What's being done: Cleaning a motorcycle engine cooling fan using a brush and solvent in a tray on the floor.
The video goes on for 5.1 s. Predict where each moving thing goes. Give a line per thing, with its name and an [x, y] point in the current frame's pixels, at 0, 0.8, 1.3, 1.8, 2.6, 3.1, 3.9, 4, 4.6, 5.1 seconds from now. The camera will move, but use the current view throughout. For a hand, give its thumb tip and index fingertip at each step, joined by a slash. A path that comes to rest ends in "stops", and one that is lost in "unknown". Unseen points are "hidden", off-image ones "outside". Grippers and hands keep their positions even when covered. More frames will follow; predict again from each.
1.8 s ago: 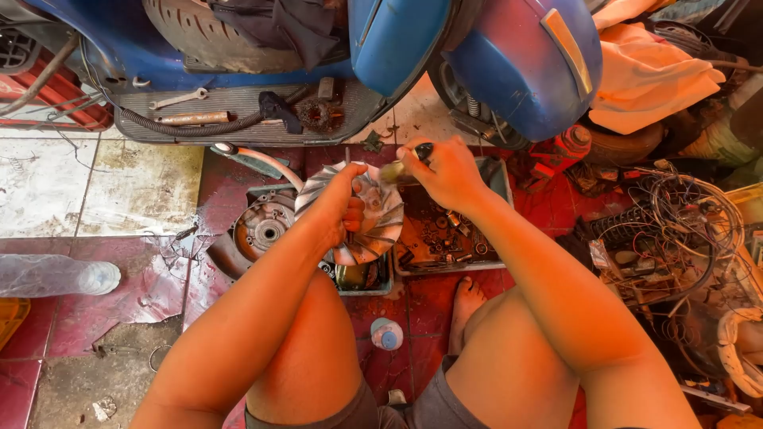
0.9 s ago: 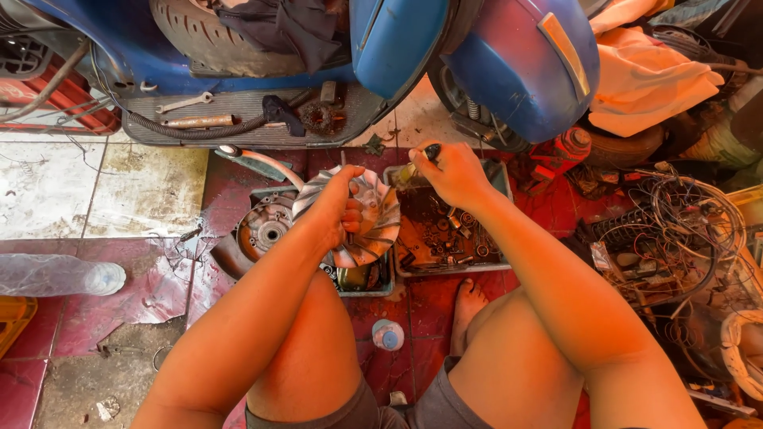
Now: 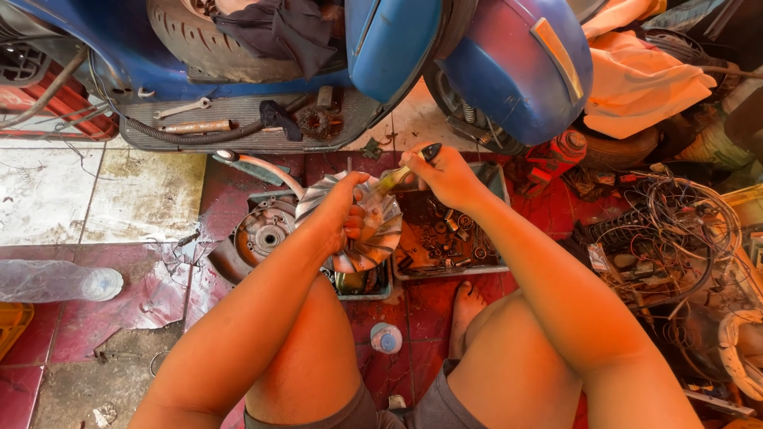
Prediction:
small black-handled brush: [402, 173] [402, 172] [397, 186] [408, 179] [396, 187] [406, 164] [407, 177] [405, 169] [402, 197] [398, 205]
left hand: [366, 175]/[355, 194] [376, 178]/[363, 198] [375, 177]/[363, 199] [375, 176]/[361, 198] [378, 180]/[366, 201] [377, 174]/[366, 203] [376, 172]/[368, 204] [379, 171]/[367, 202] [364, 186]/[363, 202] [366, 171]/[357, 195]
right hand: [407, 156]/[404, 167] [399, 160]/[396, 172] [394, 169]/[398, 183] [411, 160]/[415, 177] [389, 169]/[389, 180] [408, 141]/[405, 161] [406, 161]/[399, 175] [406, 156]/[403, 165] [398, 175]/[392, 190] [394, 194]/[394, 215]

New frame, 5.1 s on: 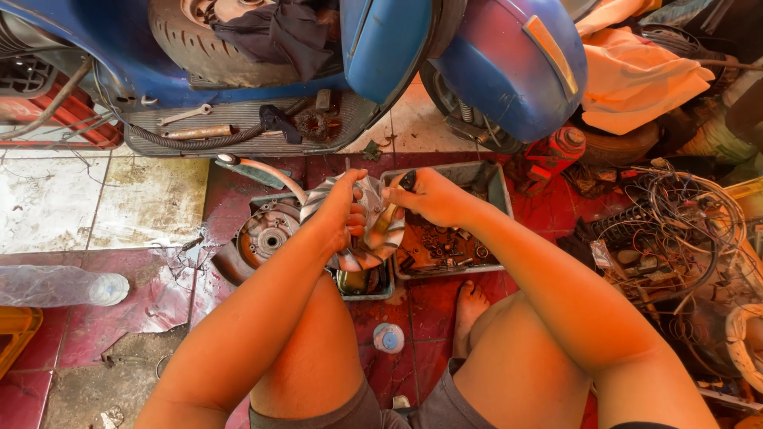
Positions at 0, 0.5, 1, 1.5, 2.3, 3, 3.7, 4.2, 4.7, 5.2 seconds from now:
small black-handled brush: [395, 203] [411, 191] [391, 192] [394, 193] [410, 183] [394, 202] [395, 207] [390, 193] [395, 190] [404, 181]
left hand: [363, 171]/[356, 194] [347, 167]/[340, 189] [349, 171]/[343, 191] [350, 170]/[345, 192] [351, 171]/[346, 192] [349, 171]/[344, 192] [341, 167]/[337, 189] [339, 167]/[337, 187] [345, 170]/[342, 190] [375, 173]/[360, 201]
right hand: [390, 192]/[391, 213] [411, 175]/[418, 198] [383, 184]/[383, 202] [395, 184]/[394, 200] [408, 166]/[426, 194] [393, 189]/[392, 207] [389, 205]/[393, 219] [396, 182]/[387, 194] [396, 186]/[385, 196] [405, 171]/[399, 180]

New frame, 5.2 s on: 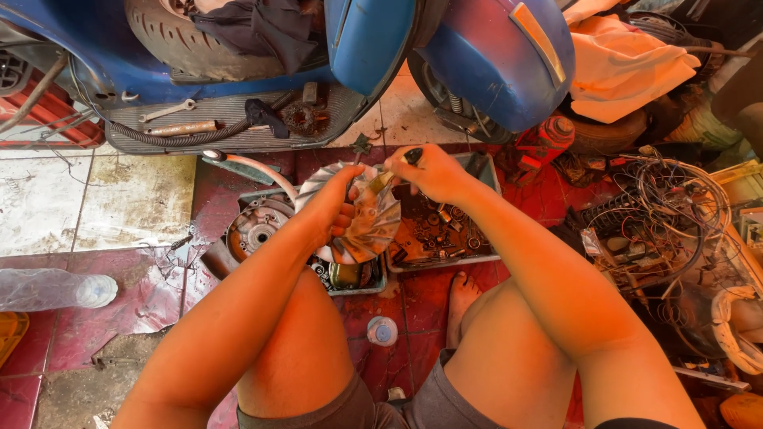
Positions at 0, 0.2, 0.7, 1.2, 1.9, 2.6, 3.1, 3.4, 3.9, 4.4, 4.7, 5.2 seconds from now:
silver finned cooling fan: [349, 213] [348, 215] [347, 217] [347, 219] [359, 225] [357, 224] [350, 223] [347, 222] [345, 221] [343, 219] [337, 218] [323, 205]
small black-handled brush: [392, 173] [395, 165] [389, 157] [389, 174] [392, 161] [398, 163] [399, 168] [397, 173] [389, 175] [394, 183] [389, 180] [404, 171]
left hand: [363, 165]/[349, 194] [367, 169]/[353, 198] [368, 173]/[356, 201] [369, 168]/[357, 203] [374, 172]/[368, 208] [361, 167]/[363, 202] [355, 164]/[358, 198] [350, 160]/[353, 196] [346, 158]/[352, 193] [340, 158]/[345, 191] [333, 159]/[339, 189] [307, 152]/[311, 176]
right hand: [393, 162]/[387, 172] [400, 152]/[391, 165] [394, 152]/[390, 169] [388, 165]/[385, 177] [393, 151]/[387, 160] [400, 156]/[394, 162] [394, 163]/[394, 167] [393, 161]/[394, 169] [389, 167]/[382, 180] [393, 171]/[390, 189] [388, 171]/[383, 181] [405, 158]/[402, 170]

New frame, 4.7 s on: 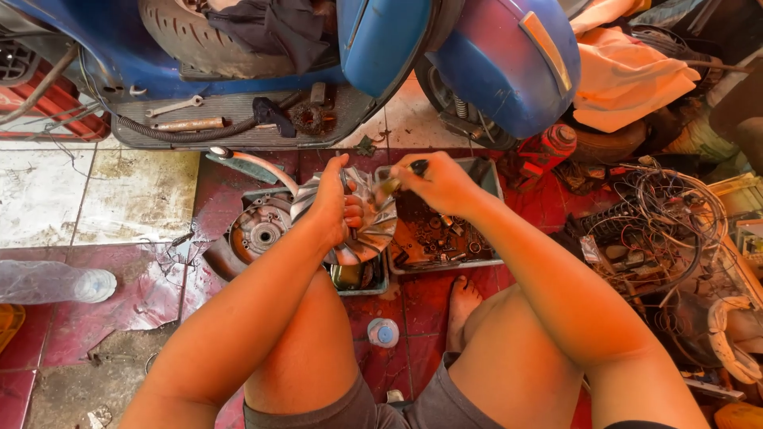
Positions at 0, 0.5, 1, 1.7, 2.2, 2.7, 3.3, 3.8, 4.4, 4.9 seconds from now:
silver finned cooling fan: [345, 216] [330, 203] [333, 208] [335, 207] [332, 207] [333, 207] [336, 207] [337, 206] [337, 209] [350, 210]
small black-handled brush: [398, 180] [414, 172] [383, 184] [384, 188] [379, 212] [370, 230] [375, 228] [400, 199] [397, 190] [425, 161]
left hand: [342, 158]/[348, 187] [317, 150]/[320, 174] [320, 153]/[324, 175] [320, 154]/[326, 176] [316, 154]/[323, 176] [317, 154]/[325, 177] [320, 156]/[327, 179] [319, 155]/[326, 176] [324, 157]/[328, 179] [369, 193]/[354, 199]
right hand: [398, 170]/[392, 180] [415, 159]/[412, 170] [381, 169]/[377, 188] [380, 178]/[376, 193] [373, 202]/[371, 210] [359, 238]/[368, 240] [362, 234]/[369, 238] [397, 190]/[395, 205] [396, 183]/[389, 197] [425, 149]/[423, 161]

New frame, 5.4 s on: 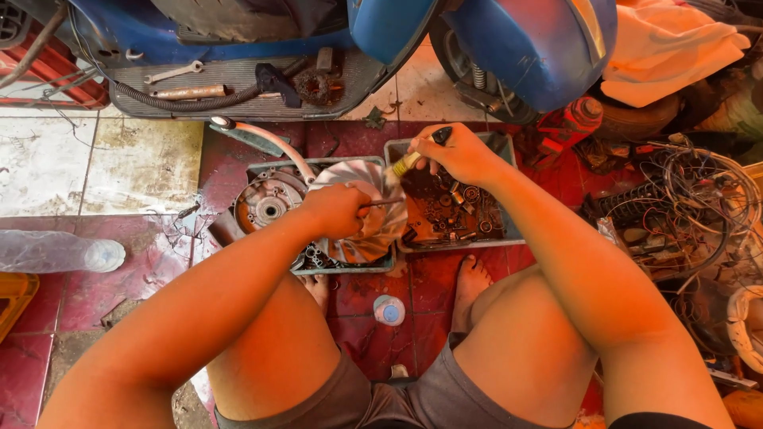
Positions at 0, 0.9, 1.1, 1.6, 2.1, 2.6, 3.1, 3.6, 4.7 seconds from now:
silver finned cooling fan: [356, 212] [350, 236] [349, 236] [347, 232] [348, 228] [348, 227] [346, 227] [345, 226] [299, 154]
small black-handled brush: [417, 154] [404, 168] [393, 190] [402, 177] [396, 192] [402, 182] [407, 183] [405, 187] [390, 180]
left hand: [362, 219]/[358, 222] [357, 249]/[352, 239] [354, 247]/[352, 239] [352, 243]/[350, 232] [355, 241]/[354, 218] [354, 234]/[350, 227] [353, 237]/[347, 231] [354, 233]/[345, 230] [304, 113]/[297, 134]
right hand: [417, 144]/[412, 156] [405, 162]/[395, 167] [387, 185]/[385, 203] [402, 174]/[397, 182] [393, 185]/[388, 204] [402, 174]/[397, 186] [407, 173]/[405, 190] [399, 183]/[394, 193] [388, 176]/[375, 182]

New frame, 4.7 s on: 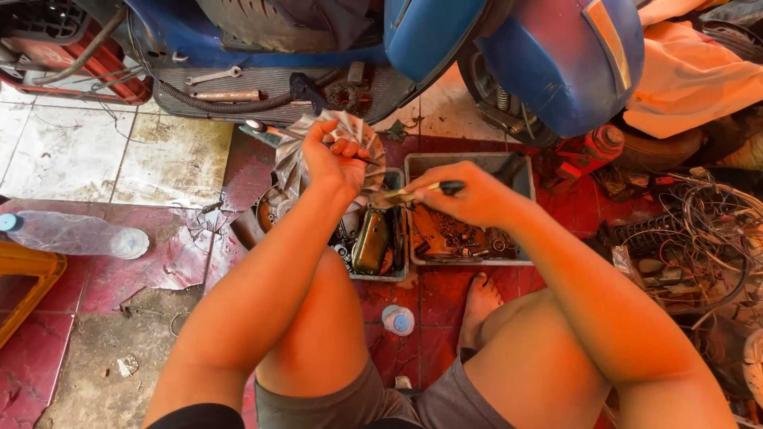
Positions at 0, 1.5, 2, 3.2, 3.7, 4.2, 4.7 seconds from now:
silver finned cooling fan: [330, 161] [338, 184] [340, 184] [349, 188] [355, 191] [362, 191] [362, 193]
small black-handled brush: [418, 192] [390, 213] [394, 216] [433, 190] [423, 173] [431, 165] [446, 158]
left hand: [340, 123]/[330, 142] [344, 138]/[333, 154] [345, 139]/[334, 154] [359, 145]/[344, 158] [357, 143]/[350, 159] [361, 143]/[357, 161] [365, 146]/[358, 164]
right hand: [417, 188]/[404, 193] [379, 214]/[380, 218] [385, 221]/[385, 218] [428, 183]/[423, 188] [429, 163]/[419, 170] [432, 156]/[423, 164] [446, 149]/[438, 163]

